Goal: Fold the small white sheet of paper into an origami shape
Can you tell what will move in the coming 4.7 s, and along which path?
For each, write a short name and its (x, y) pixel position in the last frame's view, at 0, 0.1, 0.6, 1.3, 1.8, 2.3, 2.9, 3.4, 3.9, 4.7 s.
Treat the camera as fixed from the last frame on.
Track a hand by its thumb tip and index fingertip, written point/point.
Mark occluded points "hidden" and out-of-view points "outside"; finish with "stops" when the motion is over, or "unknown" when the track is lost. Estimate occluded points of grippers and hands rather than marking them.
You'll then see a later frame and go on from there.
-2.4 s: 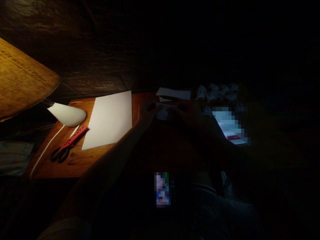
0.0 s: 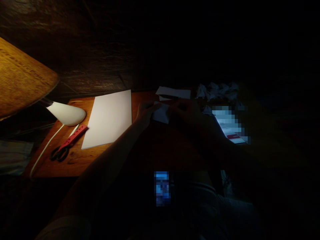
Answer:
small folded white paper: (162, 114) (162, 114) (165, 115) (167, 117) (167, 121) (168, 120) (169, 120) (168, 118) (169, 117) (167, 114)
left hand: (163, 104)/(156, 109) (164, 106)/(158, 110) (167, 106)/(161, 111) (168, 109)/(163, 114) (168, 113)/(163, 117) (168, 111)/(162, 116) (168, 111)/(162, 116) (168, 109)/(162, 114) (167, 108)/(161, 113) (163, 104)/(159, 109)

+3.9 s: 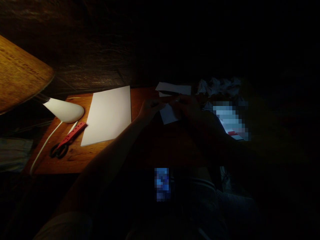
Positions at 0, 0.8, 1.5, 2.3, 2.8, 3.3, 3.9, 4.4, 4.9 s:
small folded white paper: (169, 113) (167, 111) (169, 110) (167, 116) (167, 116) (167, 117) (167, 116) (164, 115) (162, 114)

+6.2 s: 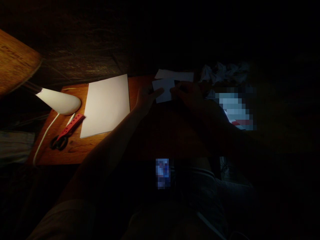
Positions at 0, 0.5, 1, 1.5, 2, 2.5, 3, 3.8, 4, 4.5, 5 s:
small folded white paper: (164, 90) (165, 89) (162, 88) (163, 89) (167, 87) (169, 90) (168, 93) (162, 90) (165, 95) stops
left hand: (163, 88)/(161, 88) (158, 82)/(155, 88) (150, 78)/(148, 88) (149, 79)/(148, 87) (158, 86)/(158, 80) (168, 98)/(166, 82) (171, 104)/(168, 83) (165, 92)/(160, 86) (168, 95)/(163, 87) (169, 97)/(164, 91) (169, 96)/(164, 90)
right hand: (167, 87)/(174, 93) (167, 92)/(176, 95) (166, 92)/(176, 96) (167, 92)/(176, 96) (170, 84)/(179, 93) (171, 83)/(180, 93) (168, 84)/(180, 94) (166, 95)/(170, 91) (167, 91)/(171, 92) (168, 93)/(172, 92) (165, 93)/(170, 89)

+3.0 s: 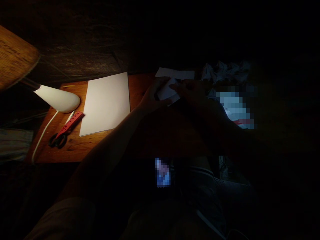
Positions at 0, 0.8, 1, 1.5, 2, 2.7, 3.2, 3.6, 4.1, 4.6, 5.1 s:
small folded white paper: (169, 91) (163, 88) (165, 94) (167, 95) (165, 93) (165, 92) (163, 93) (163, 92) (164, 95) stops
left hand: (171, 103)/(169, 81) (166, 90)/(161, 85) (168, 93)/(163, 85) (170, 96)/(164, 89) (170, 95)/(164, 88) (161, 83)/(161, 86) (156, 80)/(160, 85) (155, 79)/(159, 84) (155, 80)/(160, 85) (150, 77)/(156, 83) (152, 79)/(157, 83)
right hand: (169, 82)/(181, 93) (166, 93)/(171, 89) (167, 89)/(172, 90) (168, 91)/(172, 90) (166, 92)/(170, 87) (169, 87)/(170, 89) (166, 89)/(166, 88) (169, 86)/(171, 85) (168, 86)/(170, 85) (166, 91)/(165, 88) (166, 91)/(165, 89)

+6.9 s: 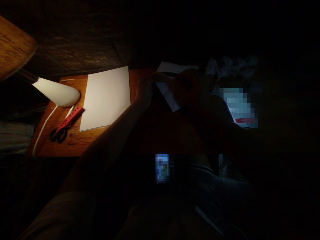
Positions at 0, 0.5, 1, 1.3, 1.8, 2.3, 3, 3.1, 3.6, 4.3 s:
small folded white paper: (167, 91) (166, 89) (166, 90) (166, 89) (167, 97) (168, 103) (172, 103) (172, 103) stops
right hand: (175, 82)/(173, 83) (174, 85)/(169, 82) (173, 84)/(171, 81) (171, 84)/(170, 81) (169, 85)/(170, 83) (168, 88)/(171, 88) (168, 85)/(174, 90) (168, 85)/(173, 90) (169, 83)/(177, 90) (172, 85)/(176, 88)

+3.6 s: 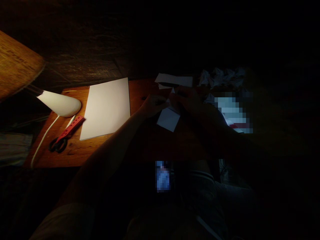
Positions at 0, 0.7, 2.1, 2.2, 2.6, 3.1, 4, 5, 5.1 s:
small folded white paper: (170, 113) (170, 113) (169, 114) (168, 114) (167, 114) (166, 114) (164, 113) (169, 106) (169, 106)
left hand: (170, 105)/(164, 109) (171, 106)/(163, 109) (170, 106)/(163, 109) (170, 106)/(164, 109) (170, 105)/(164, 108) (170, 104)/(164, 107) (171, 102)/(164, 105) (161, 87)/(160, 93) (161, 87)/(161, 92)
right hand: (166, 93)/(174, 99) (169, 94)/(172, 97) (171, 91)/(176, 96) stops

